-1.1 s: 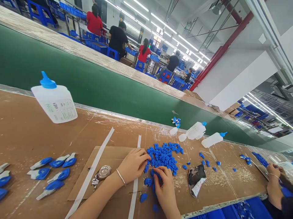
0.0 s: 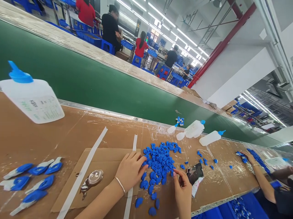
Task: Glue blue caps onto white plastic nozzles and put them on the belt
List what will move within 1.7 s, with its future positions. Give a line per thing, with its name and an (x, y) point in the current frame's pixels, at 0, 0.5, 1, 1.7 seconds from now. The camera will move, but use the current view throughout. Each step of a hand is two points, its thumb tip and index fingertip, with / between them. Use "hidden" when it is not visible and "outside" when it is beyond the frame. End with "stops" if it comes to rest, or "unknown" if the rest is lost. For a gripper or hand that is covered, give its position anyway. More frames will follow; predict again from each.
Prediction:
small blue cap: hidden (171, 176) (170, 184) hidden
left hand: (145, 163)/(145, 164) (146, 164)/(144, 169) (146, 168)/(145, 173) (154, 169)/(156, 172)
right hand: (174, 173)/(171, 171) (172, 178)/(170, 176) (172, 183)/(169, 185) (160, 176)/(156, 171)

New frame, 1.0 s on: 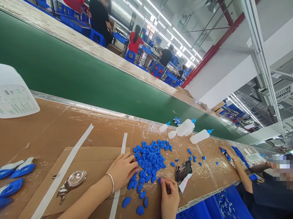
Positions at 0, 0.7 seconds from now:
left hand: (136, 166)/(135, 171) (144, 167)/(146, 170)
right hand: (162, 179)/(159, 181) (150, 174)/(146, 169)

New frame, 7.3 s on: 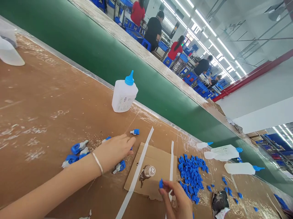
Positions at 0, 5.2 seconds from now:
white nozzle with blue body: (131, 148) (138, 143)
white nozzle with blue body: (119, 167) (115, 173)
left hand: (129, 152)/(132, 151) (102, 179)/(121, 176)

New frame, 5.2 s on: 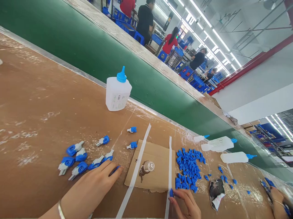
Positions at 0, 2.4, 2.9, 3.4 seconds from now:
white nozzle with blue body: (114, 170) (129, 151) stops
white nozzle with blue body: (108, 158) (108, 158) (95, 149) (113, 142)
left hand: (101, 177)/(120, 173) (93, 160)/(97, 153) (87, 147)/(100, 146) (110, 144)/(108, 143)

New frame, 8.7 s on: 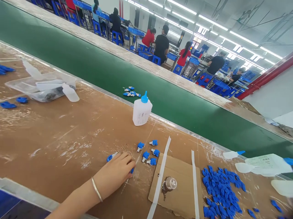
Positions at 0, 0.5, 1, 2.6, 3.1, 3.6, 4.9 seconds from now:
white nozzle with blue body: (131, 170) (129, 191) (140, 206) (160, 198) (153, 163) (150, 159) (150, 159)
white nozzle with blue body: hidden (113, 179) (113, 179) (113, 179) (113, 179) (116, 178) (165, 210)
small blue cap: hidden outside (209, 216) hidden hidden hidden hidden
left hand: (127, 172)/(130, 173) (134, 196)/(132, 191) (137, 209)/(142, 200) (164, 199)/(167, 195) (150, 166)/(156, 159) (112, 180)/(118, 178) (166, 202)/(175, 200)

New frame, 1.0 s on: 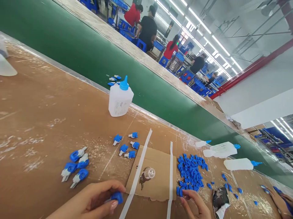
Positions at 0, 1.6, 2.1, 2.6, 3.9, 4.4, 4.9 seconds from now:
white nozzle with blue body: (116, 198) (139, 186) (132, 154) (130, 151) stops
white nozzle with blue body: (80, 177) (80, 177) (80, 177) (85, 175) (143, 197) (141, 195) hidden
small blue cap: (178, 191) (178, 191) hidden hidden hidden (145, 196) hidden
left hand: (113, 202)/(119, 191) (143, 186)/(146, 182) (130, 158)/(136, 150) (81, 177)/(89, 174) (144, 190)/(153, 185) (145, 197)/(147, 189) (137, 154)/(130, 135)

